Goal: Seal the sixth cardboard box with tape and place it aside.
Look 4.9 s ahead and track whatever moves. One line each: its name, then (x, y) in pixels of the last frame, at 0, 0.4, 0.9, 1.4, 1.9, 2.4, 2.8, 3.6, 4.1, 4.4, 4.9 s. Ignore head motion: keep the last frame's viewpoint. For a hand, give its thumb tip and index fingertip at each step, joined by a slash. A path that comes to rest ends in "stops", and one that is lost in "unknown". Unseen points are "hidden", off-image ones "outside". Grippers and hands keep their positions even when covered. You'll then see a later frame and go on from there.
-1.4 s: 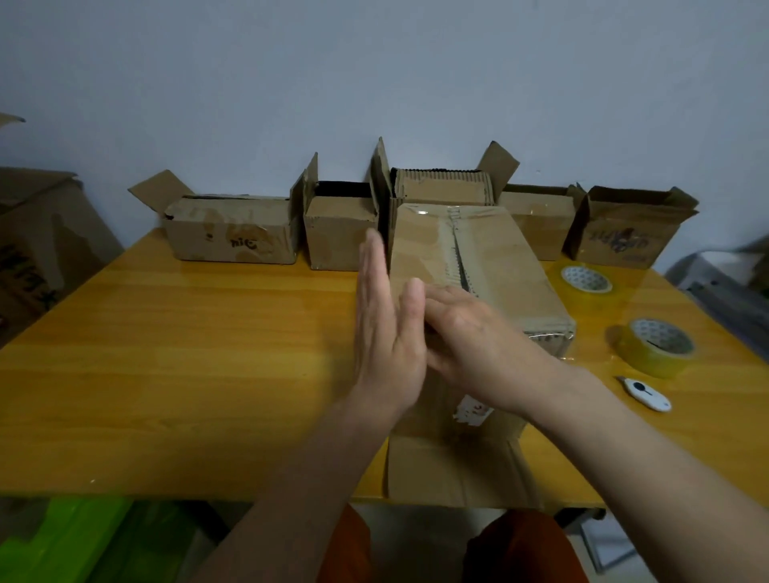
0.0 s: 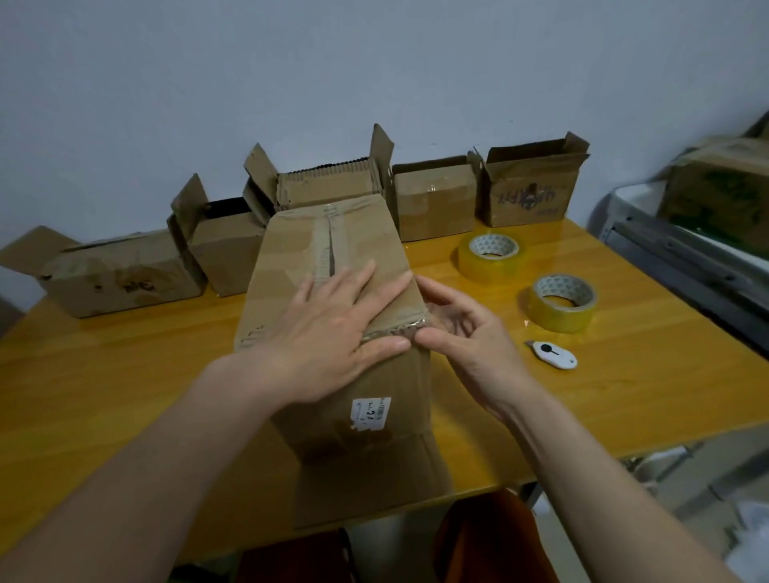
large brown cardboard box with white shipping label: (342, 337) (350, 331) (347, 327) (344, 336) (328, 348) (308, 347) (332, 341) (313, 356) (251, 359) (204, 379) (201, 375)
left hand: (410, 341)/(408, 265) (450, 328)/(398, 265) (433, 353)/(396, 247) (439, 356)/(395, 249) (385, 314)/(334, 241) (302, 352)/(317, 327) (305, 364)/(320, 333) (214, 331)/(219, 305) (362, 352)/(323, 285) (354, 330)/(307, 283) (328, 362)/(321, 320)
right hand: (414, 342)/(413, 281) (514, 301)/(497, 277) (440, 348)/(454, 293) (446, 350)/(422, 316) (423, 228)/(411, 210) (306, 303)/(302, 287) (311, 266)/(319, 234) (331, 256)/(393, 208) (342, 260)/(360, 291) (321, 266)/(332, 249) (319, 247)/(315, 276)

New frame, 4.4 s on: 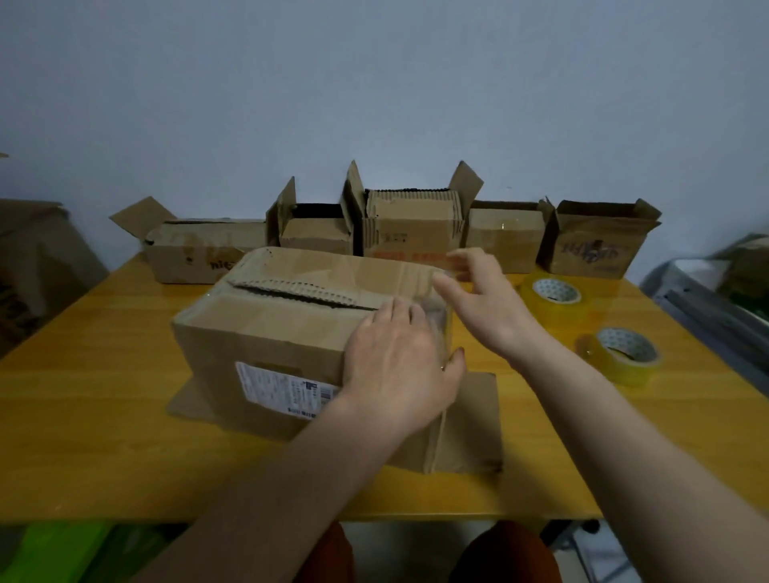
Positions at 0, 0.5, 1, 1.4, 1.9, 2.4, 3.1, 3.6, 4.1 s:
large brown cardboard box with white shipping label: (322, 355) (312, 352) (341, 345) (350, 359) (314, 340) (243, 371) (184, 377) (110, 287) (127, 260)
left hand: (464, 338)/(418, 289) (436, 361)/(427, 324) (403, 365)/(389, 336) (441, 335)/(393, 267) (358, 366)/(269, 286) (246, 294)/(134, 232) (40, 368)/outside (41, 274)/outside (72, 245)/outside
right hand: (433, 277)/(439, 264) (421, 261)/(415, 285) (471, 294)/(443, 301) (484, 380)/(497, 369) (463, 374)/(459, 355) (455, 265)/(433, 260) (296, 361)/(325, 284) (201, 281)/(214, 217) (201, 265)/(210, 202)

